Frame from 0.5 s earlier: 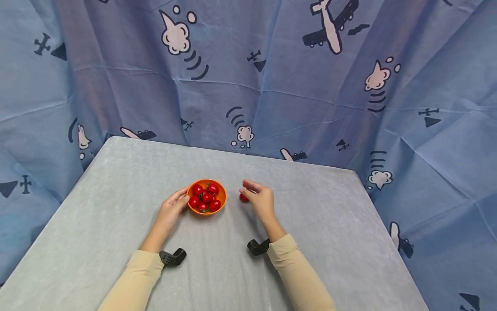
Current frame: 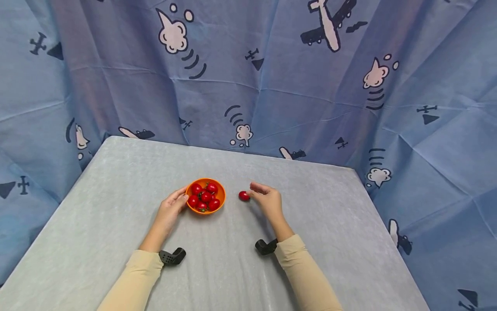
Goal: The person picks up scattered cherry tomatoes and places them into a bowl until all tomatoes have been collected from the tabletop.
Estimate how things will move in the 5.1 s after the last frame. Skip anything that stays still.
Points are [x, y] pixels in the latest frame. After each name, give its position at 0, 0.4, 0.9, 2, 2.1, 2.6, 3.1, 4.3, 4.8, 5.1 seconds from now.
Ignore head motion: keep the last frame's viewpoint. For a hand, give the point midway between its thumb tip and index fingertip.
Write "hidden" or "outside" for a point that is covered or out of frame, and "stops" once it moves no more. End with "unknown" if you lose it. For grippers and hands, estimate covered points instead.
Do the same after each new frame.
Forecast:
red cherry tomato: [244, 196] [244, 196] [243, 196] [244, 194] [242, 194] [237, 189] [232, 187] [218, 190] [213, 190] [213, 191]
right hand: [257, 187] [258, 188] [254, 190] [253, 192] [252, 193] [247, 188] [241, 187] [226, 189] [221, 189] [221, 189]

